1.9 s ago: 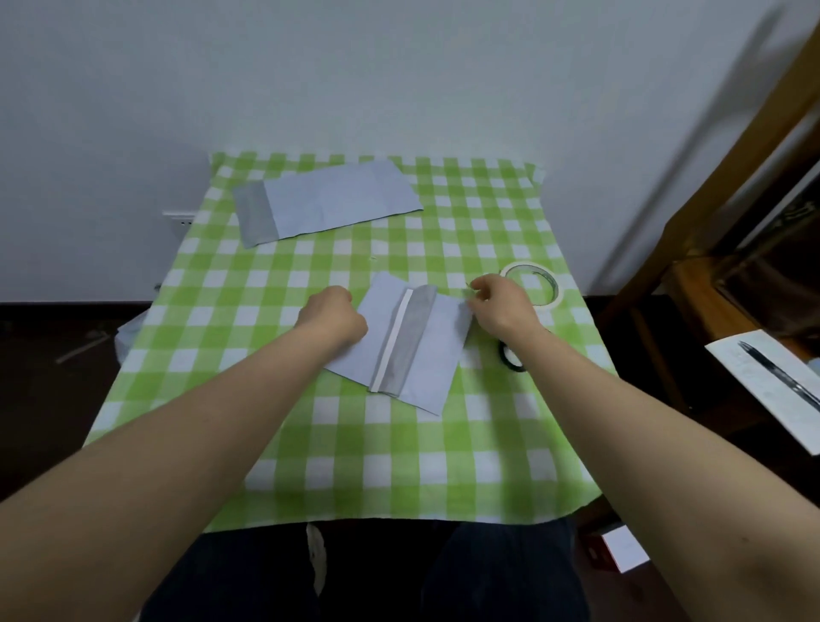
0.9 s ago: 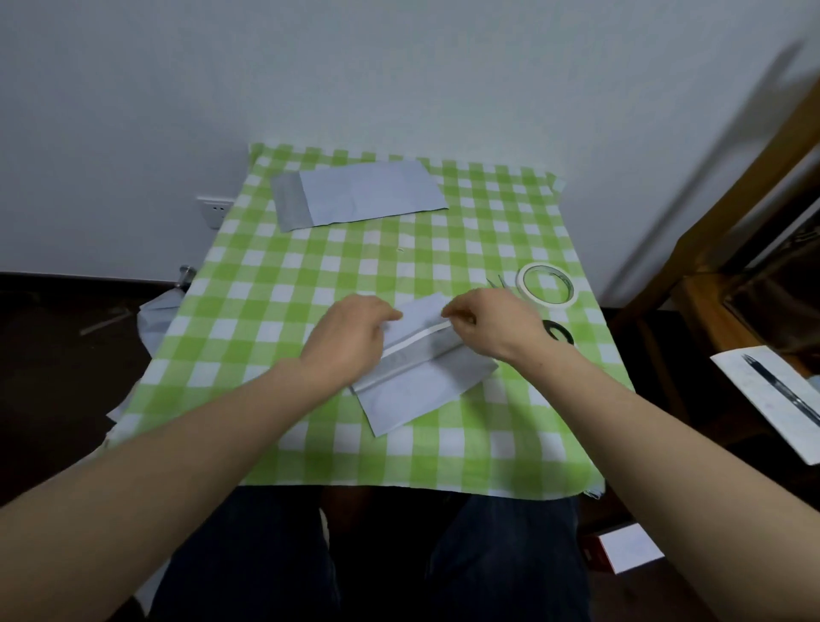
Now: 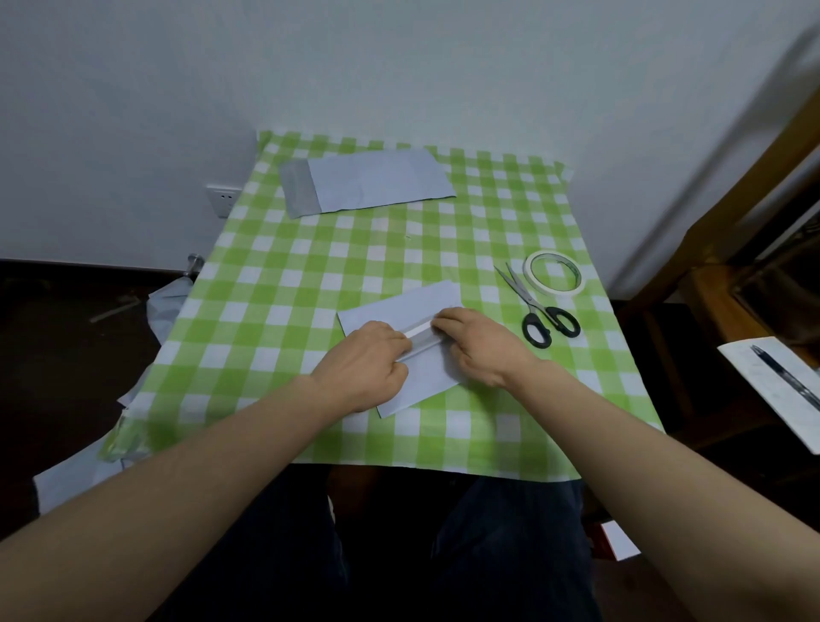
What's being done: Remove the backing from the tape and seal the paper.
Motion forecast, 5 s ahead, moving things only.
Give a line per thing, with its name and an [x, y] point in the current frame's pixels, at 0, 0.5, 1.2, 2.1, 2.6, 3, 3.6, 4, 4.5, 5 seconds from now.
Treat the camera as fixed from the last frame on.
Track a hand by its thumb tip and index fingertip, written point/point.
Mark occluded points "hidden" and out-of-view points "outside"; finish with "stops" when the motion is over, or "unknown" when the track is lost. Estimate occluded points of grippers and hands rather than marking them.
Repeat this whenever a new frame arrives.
white tape backing strip: [414, 331] [419, 329] [400, 339] [369, 355] [430, 310] stops
left hand: [398, 355]/[402, 350] [393, 358]/[407, 345] [370, 365]/[375, 366] [339, 362]/[351, 348] [354, 368]/[345, 351] [339, 370]/[342, 354] [358, 375]/[341, 354] [363, 371]/[339, 362] [350, 369]/[339, 356] [342, 372]/[336, 368]
right hand: [451, 339]/[434, 318] [461, 323]/[452, 312] [432, 342]/[411, 332] [380, 347]/[372, 343] [352, 361]/[348, 355] [340, 353]/[348, 346] [340, 355]/[348, 347] [347, 357]/[348, 347] [349, 357]/[350, 353] [339, 358]/[339, 348]

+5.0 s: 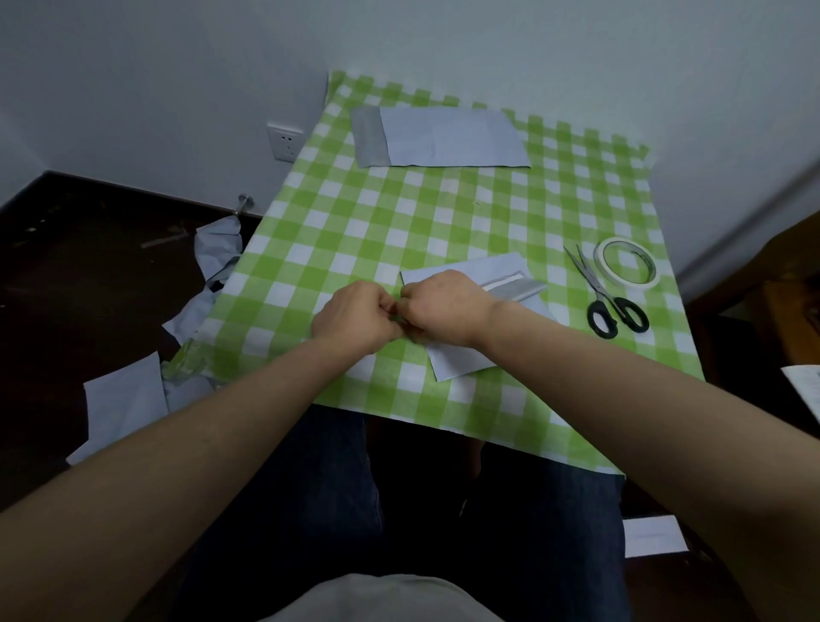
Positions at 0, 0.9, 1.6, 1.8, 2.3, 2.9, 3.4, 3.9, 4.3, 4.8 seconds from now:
folded pale gray paper mailer: [471, 318] [461, 339] [465, 341] [466, 342] [468, 335] [466, 338] [470, 338] [468, 336] [470, 329] [473, 323]
white tape backing strip: [500, 282] [522, 287] [527, 287] [526, 287] [441, 307] [528, 287] [530, 289] [527, 289] [444, 301] [443, 300]
left hand: [403, 329]/[397, 324] [426, 308]/[419, 317] [427, 310]/[428, 322] [428, 310]/[428, 322] [430, 302]/[433, 313] [433, 299]/[435, 308] [428, 308]/[428, 320] [430, 301]/[430, 309] stops
right hand: [402, 314]/[400, 305] [424, 311]/[439, 302] [435, 309]/[438, 303] [432, 310]/[437, 301] [446, 303]/[445, 305] [440, 306]/[441, 299] [441, 303]/[442, 301] [443, 300]/[443, 298] [453, 296]/[449, 300] [454, 295]/[451, 302]

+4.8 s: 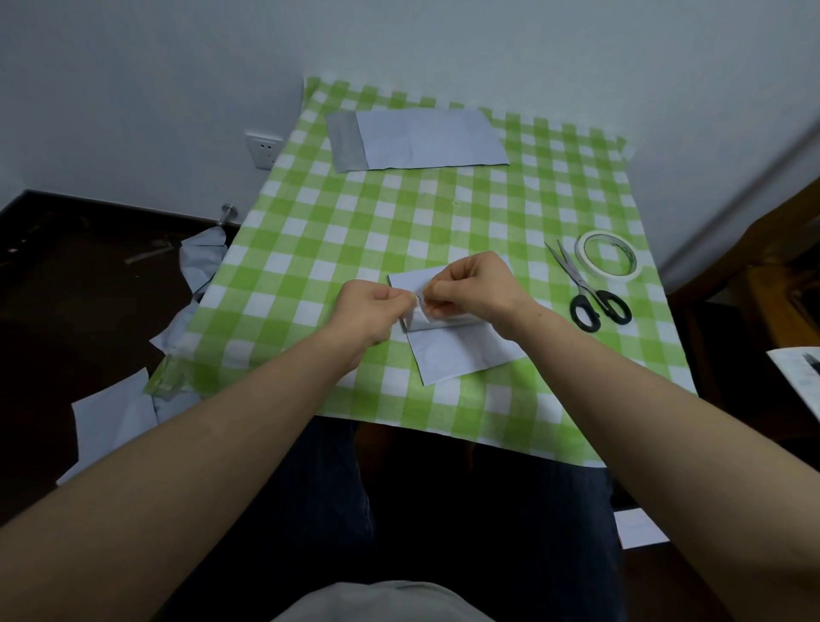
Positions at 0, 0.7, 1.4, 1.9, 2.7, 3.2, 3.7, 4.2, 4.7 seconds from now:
white tape backing strip: [423, 303] [422, 304] [419, 305] [414, 306] [412, 305] [414, 304] [431, 292] [458, 280] [509, 270]
left hand: [413, 297]/[415, 308] [413, 304]/[414, 305] [408, 309]/[405, 315] [405, 310]/[402, 316] [404, 308]/[397, 312] [398, 308]/[396, 314] [391, 309]/[383, 318] [386, 303]/[380, 312] [383, 309]/[380, 314]
right hand: [434, 297]/[431, 304] [428, 299]/[430, 304] [427, 305]/[427, 307] [424, 310]/[419, 301] [422, 304]/[421, 300] [429, 308]/[425, 306] [443, 287]/[445, 287] [480, 268]/[479, 263] [541, 259]/[549, 262]

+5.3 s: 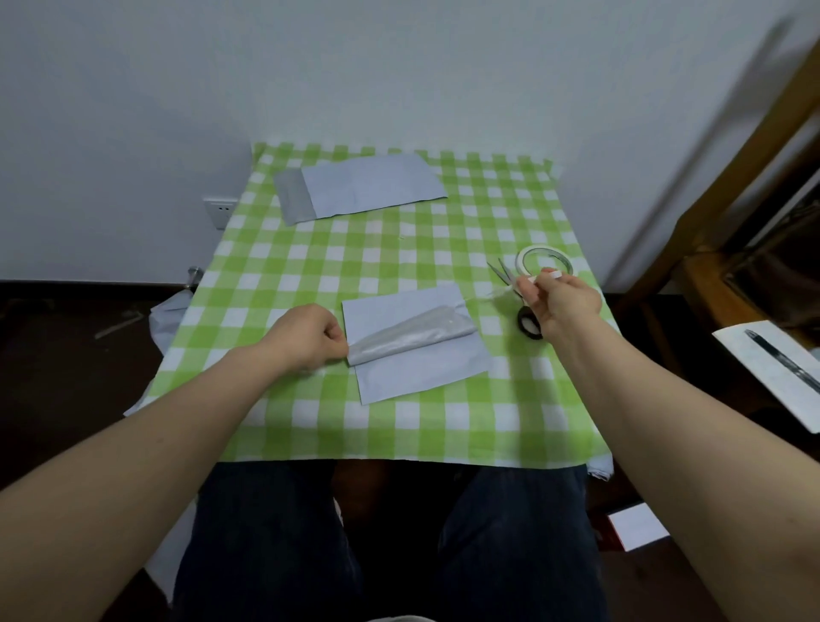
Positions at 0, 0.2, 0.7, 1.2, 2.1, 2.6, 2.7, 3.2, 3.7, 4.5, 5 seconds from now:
white tape backing strip: [515, 285] [505, 292] [518, 270] [479, 271] [534, 208] [501, 243] [501, 242] [506, 249] stops
left hand: [336, 347]/[334, 353] [335, 346]/[333, 352] [347, 330]/[339, 337] [347, 318]/[357, 303] [356, 314]/[364, 294] [350, 316]/[367, 295] [351, 315]/[366, 294] [355, 321]/[362, 297] [333, 309]/[333, 291] [355, 324]/[359, 309] [360, 342]/[359, 321]
right hand: [537, 280]/[547, 274] [561, 282]/[564, 276] [549, 257]/[548, 259] [498, 265]/[507, 257] [538, 211]/[548, 207] [530, 263]/[517, 269] [527, 258]/[517, 251] [415, 301]/[410, 315] [410, 317]/[410, 326] [434, 310]/[437, 319] [478, 341]/[476, 333]

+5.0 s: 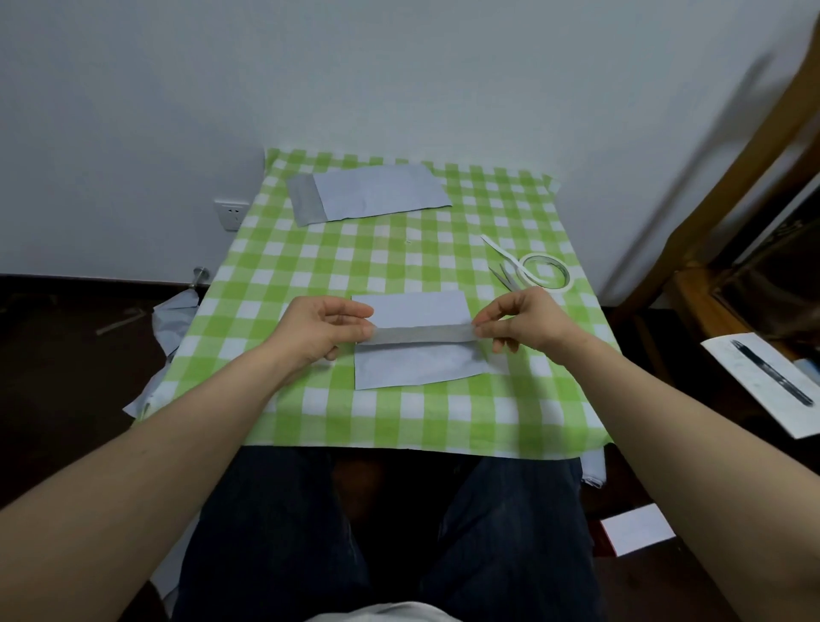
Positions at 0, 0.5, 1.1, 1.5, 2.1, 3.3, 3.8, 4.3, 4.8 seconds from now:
left hand: [370, 334]/[369, 314] [376, 361]/[382, 341] [378, 384]/[384, 370] [375, 390]/[383, 376] [379, 398]/[390, 372] [375, 401]/[388, 388] stops
right hand: [480, 338]/[479, 330] [485, 337]/[484, 341] [484, 359]/[482, 340] [477, 364]/[480, 341] [478, 363]/[480, 339] [476, 358]/[482, 334] stops

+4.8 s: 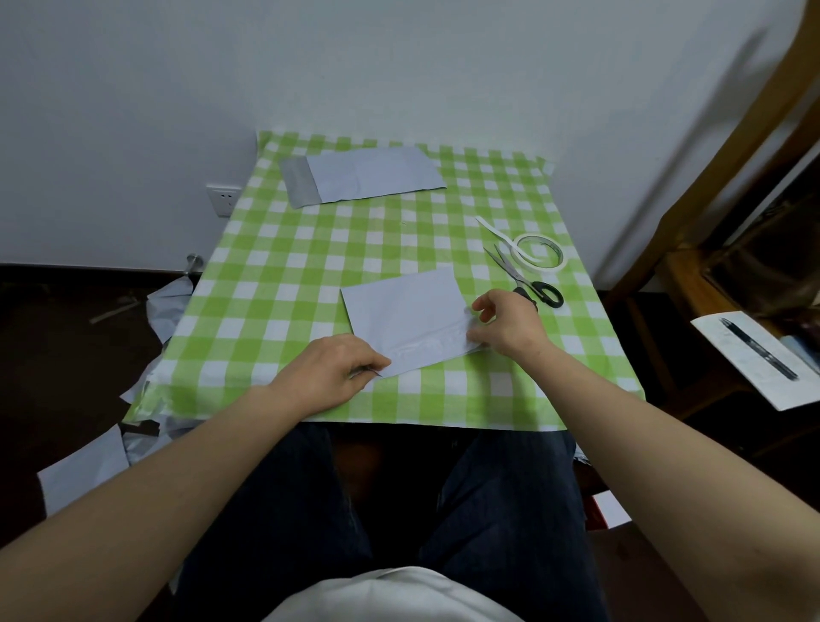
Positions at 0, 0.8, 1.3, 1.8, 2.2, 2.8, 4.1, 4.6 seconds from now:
left hand: [373, 375]/[384, 365] [374, 375]/[385, 366] [373, 376]/[384, 366] [372, 376]/[384, 368] [371, 377]/[384, 368] [373, 375]/[383, 369] [365, 386]/[374, 386] [363, 389]/[371, 390]
right hand: [475, 330]/[475, 306] [477, 324]/[473, 301] [476, 329]/[470, 305] [479, 329]/[473, 312] [481, 331]/[480, 313] [495, 356]/[472, 336] [444, 374]/[417, 351] [442, 376]/[417, 352]

